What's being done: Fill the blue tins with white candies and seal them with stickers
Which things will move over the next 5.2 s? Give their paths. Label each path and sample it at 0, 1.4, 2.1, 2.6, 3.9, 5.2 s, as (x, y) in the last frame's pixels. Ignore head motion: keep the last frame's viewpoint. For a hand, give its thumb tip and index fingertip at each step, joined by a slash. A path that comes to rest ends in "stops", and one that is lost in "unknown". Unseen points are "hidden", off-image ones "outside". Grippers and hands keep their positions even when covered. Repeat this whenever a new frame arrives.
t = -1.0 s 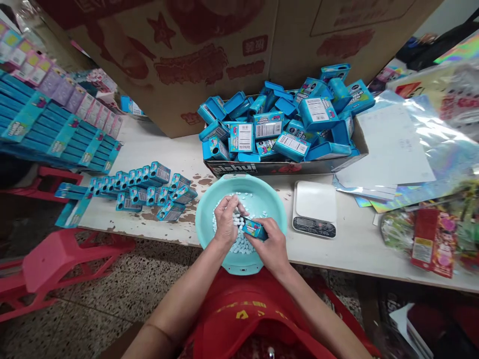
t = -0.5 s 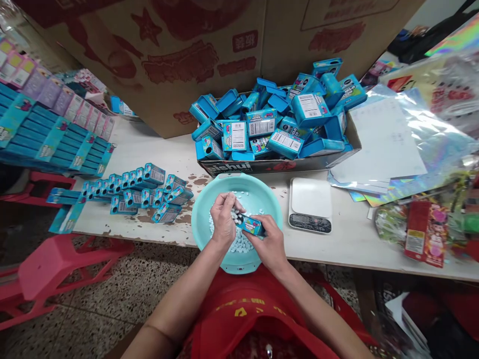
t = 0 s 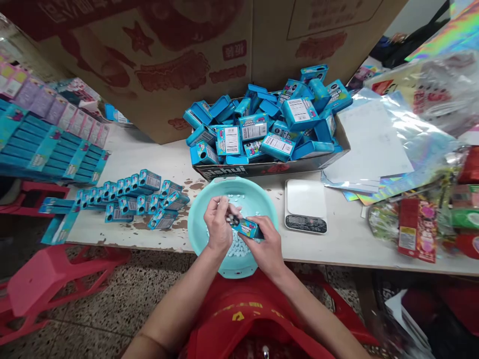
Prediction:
blue candy tin: (246, 227) (311, 196) stops
blue candy tin: (228, 141) (232, 140) (251, 217) (260, 221) (258, 216) (236, 225)
left hand: (229, 196)/(230, 202) (232, 150)/(217, 138) (244, 205)/(242, 207) unknown
right hand: (241, 230)/(245, 219) (307, 198)/(326, 190) (254, 234)/(258, 214) (257, 219)/(258, 209) (278, 201)/(253, 198) (229, 228)/(237, 220)

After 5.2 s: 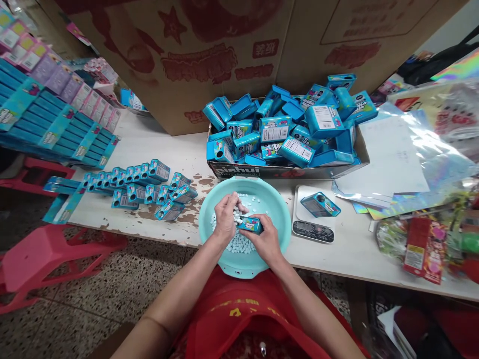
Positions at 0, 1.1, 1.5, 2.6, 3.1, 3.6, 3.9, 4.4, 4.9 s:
blue candy tin: (250, 224) (268, 233) (272, 230) (252, 226) (252, 224) (252, 222) (250, 225) (262, 231) (335, 251)
left hand: (237, 192)/(240, 203) (250, 238)/(241, 224) (265, 237)/(262, 233) (237, 197)/(239, 205) (241, 194)/(240, 205) (243, 192)/(240, 201) (241, 194)/(239, 201) (244, 189)/(238, 197) (296, 204)/(300, 206)
right hand: (241, 227)/(249, 219) (261, 235)/(271, 227) (265, 231)/(276, 226) (246, 229)/(252, 221) (246, 226)/(252, 220) (246, 223)/(251, 219) (246, 225)/(251, 220) (255, 234)/(264, 226) (330, 252)/(338, 248)

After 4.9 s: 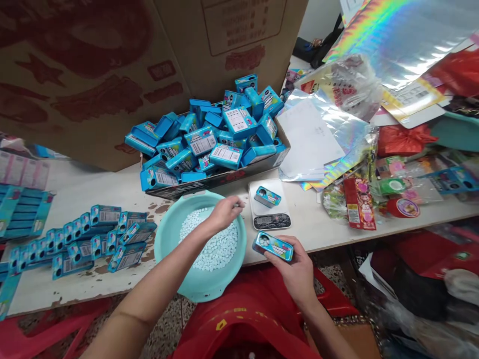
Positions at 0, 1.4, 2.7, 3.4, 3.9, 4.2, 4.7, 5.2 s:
blue candy tin: (273, 246) (297, 241) (307, 242) (299, 241) (299, 246) (299, 245) (303, 246) (305, 244)
left hand: (240, 209)/(243, 211) (211, 237)/(213, 244) (258, 190)/(257, 187) (257, 189)/(254, 187) (263, 191)/(263, 190) (258, 189)/(255, 188) (212, 229)/(212, 232) (249, 205)/(252, 195)
right hand: (267, 251)/(276, 242) (293, 241)/(306, 236) (304, 241)/(315, 238) (296, 240)/(305, 237) (297, 244)/(306, 241) (296, 245)/(307, 241) (300, 244)/(312, 241) (302, 242)/(313, 240)

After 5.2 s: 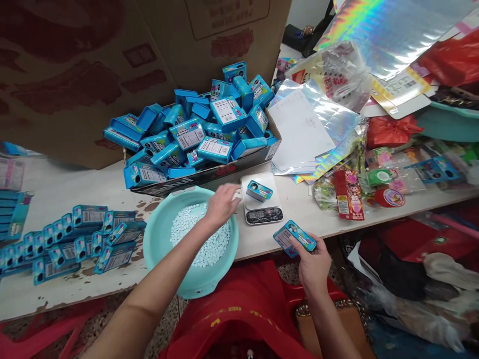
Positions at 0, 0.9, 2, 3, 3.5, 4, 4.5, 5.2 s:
blue candy tin: (259, 190) (217, 223) (200, 237) (125, 250) (129, 249) stops
blue candy tin: (295, 237) (264, 192) (264, 192) (264, 192) (264, 192) (265, 191) (214, 232) (201, 240)
left hand: (239, 200)/(242, 190) (213, 229)/(210, 212) (149, 238)/(157, 229) (125, 254)/(112, 250) (144, 246)/(142, 238) (213, 260)/(215, 263) (177, 231)/(179, 241) (159, 226)/(171, 232)
right hand: (292, 235)/(303, 233) (227, 232)/(235, 210) (194, 248)/(205, 231) (261, 208)/(274, 200) (283, 196)/(291, 191) (261, 195)/(271, 189) (207, 240)/(214, 227) (194, 248)/(198, 236)

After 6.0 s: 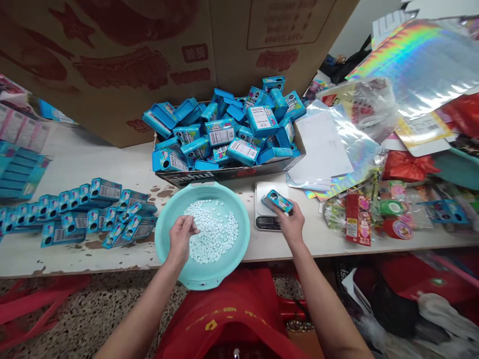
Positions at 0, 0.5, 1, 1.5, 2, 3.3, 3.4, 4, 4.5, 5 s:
blue candy tin: (278, 202) (278, 200) (278, 200) (279, 201) (262, 217) (215, 239) (215, 239) (203, 240) (183, 243) (76, 266)
left hand: (193, 215)/(193, 219) (205, 219)/(204, 223) (214, 221)/(212, 226) (225, 231)/(226, 223) (209, 236)/(210, 234) (197, 239)/(203, 236) (197, 239)/(204, 235) (190, 241)/(196, 241) (169, 252)/(172, 233) (73, 272)/(66, 272)
right hand: (274, 206)/(282, 200) (308, 223)/(308, 220) (302, 229)/(305, 227) (277, 205)/(287, 196) (257, 225)/(265, 214) (208, 245)/(212, 234) (208, 245)/(212, 234) (194, 249)/(200, 236) (176, 250)/(178, 235) (148, 237)/(135, 207)

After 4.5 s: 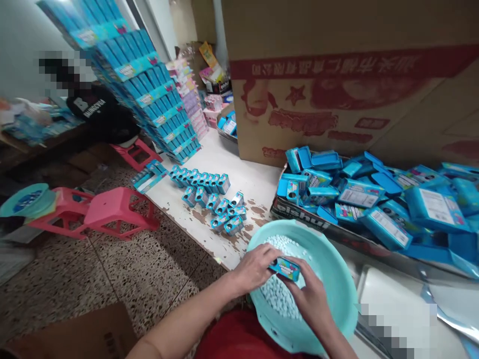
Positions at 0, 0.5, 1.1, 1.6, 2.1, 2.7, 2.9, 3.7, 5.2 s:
blue candy tin: (234, 223) (234, 223) (234, 223) (217, 218) (213, 212) stops
blue candy tin: (284, 268) (190, 218) (199, 213) (192, 211) hidden hidden hidden hidden hidden
blue candy tin: (385, 229) hidden hidden hidden hidden (392, 217) (410, 235) (353, 301) (340, 324)
left hand: (272, 267)/(283, 253) (189, 222)/(185, 218) (232, 239)/(207, 231) (217, 222)/(193, 221) (212, 222)/(191, 217) (247, 243)/(248, 236) (283, 250)/(286, 241) (296, 299)/(297, 295) (293, 251)/(295, 256)
right hand: (283, 272)/(286, 258) (236, 232)/(239, 203) unknown

